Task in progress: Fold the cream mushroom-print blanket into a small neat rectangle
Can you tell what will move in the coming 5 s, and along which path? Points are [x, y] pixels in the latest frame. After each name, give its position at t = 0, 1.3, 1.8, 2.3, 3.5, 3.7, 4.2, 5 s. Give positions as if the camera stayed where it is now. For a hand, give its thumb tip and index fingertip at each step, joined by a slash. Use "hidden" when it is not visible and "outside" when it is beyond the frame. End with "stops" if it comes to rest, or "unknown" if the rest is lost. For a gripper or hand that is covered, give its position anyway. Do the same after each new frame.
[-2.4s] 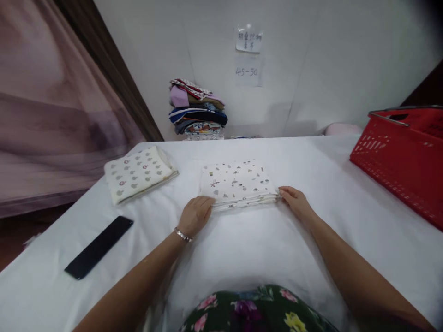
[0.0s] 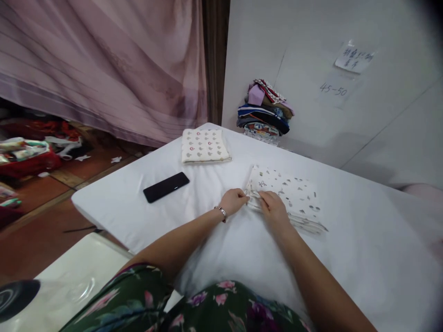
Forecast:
right hand: [261, 199]/[255, 195] [259, 201]/[255, 197] [255, 205]/[251, 201] [279, 215]/[273, 205] [320, 220]/[326, 228] [321, 221]/[327, 228] [314, 223]/[321, 231] [321, 232]/[327, 220]

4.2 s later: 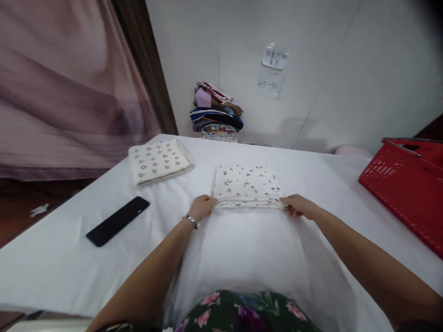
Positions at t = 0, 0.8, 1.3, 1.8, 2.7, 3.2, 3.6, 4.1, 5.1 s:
white cloth with small mixed prints: [247, 185] [251, 192] [250, 191] [250, 191] [252, 190] [247, 204] [246, 206] [251, 208] [274, 212]
left hand: [215, 200]/[212, 206] [217, 203]/[214, 205] [237, 199]/[232, 186] [242, 177]/[234, 168] [225, 181]/[217, 181] [221, 188]/[215, 180] [211, 189]/[204, 186] [210, 220]/[211, 226] [248, 201]/[247, 212]
right hand: [278, 200]/[284, 205] [284, 206]/[287, 194] [262, 200]/[263, 189] [261, 177]/[264, 169] [278, 188]/[284, 183] [278, 209]/[282, 198] [272, 186]/[270, 182] [260, 186]/[261, 185] [287, 195]/[288, 195]

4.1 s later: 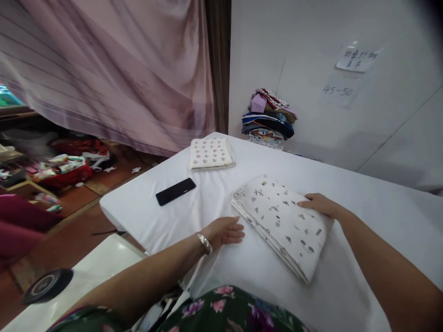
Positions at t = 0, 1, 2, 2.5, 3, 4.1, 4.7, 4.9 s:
white cloth with small mixed prints: [284, 222] [313, 238] [320, 240] [320, 240] [314, 241] [319, 244] [313, 243] [305, 245]
left hand: [241, 217]/[240, 222] [283, 213]/[279, 224] [293, 234]/[291, 213] [289, 208]/[289, 196] [284, 213]/[278, 212] [301, 217]/[296, 218] [297, 224]/[291, 223] [300, 226]/[293, 224]
right hand: [300, 202]/[301, 202] [336, 225]/[337, 225] [332, 231]/[334, 216] [302, 248]/[298, 226] [342, 229]/[349, 221] [345, 228]/[344, 222] [343, 227]/[342, 223] [324, 232]/[317, 227]

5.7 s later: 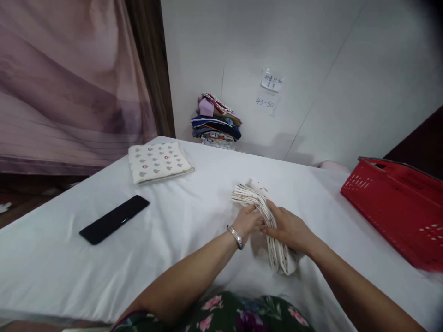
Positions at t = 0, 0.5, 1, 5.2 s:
white cloth with small mixed prints: [267, 221] [273, 229] [274, 227] hidden
cream mushroom-print blanket: [159, 161] [159, 161] [159, 161] [256, 156]
left hand: [272, 214]/[269, 210] [271, 220]/[265, 207] [251, 211]/[252, 210] [246, 135]/[253, 143]
right hand: [266, 228]/[268, 201] [280, 225]/[270, 207] [285, 221]/[276, 208] [265, 188]/[261, 175]

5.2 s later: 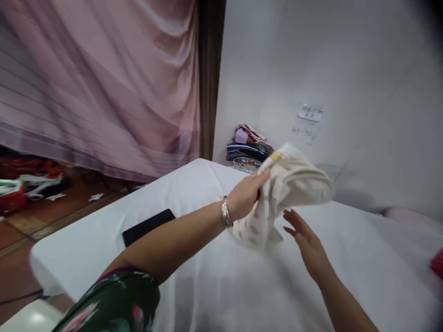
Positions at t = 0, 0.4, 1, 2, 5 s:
cream mushroom-print blanket: [282, 192] [294, 235] [292, 230] [286, 249] [262, 252]
left hand: [270, 172]/[279, 179] [269, 182]/[276, 191] [245, 172]/[256, 173] [274, 164]/[271, 165] [306, 329]/[324, 289]
right hand: [292, 232]/[289, 214] [353, 269]/[329, 253] [387, 288]/[357, 264] [424, 260]/[396, 249] outside

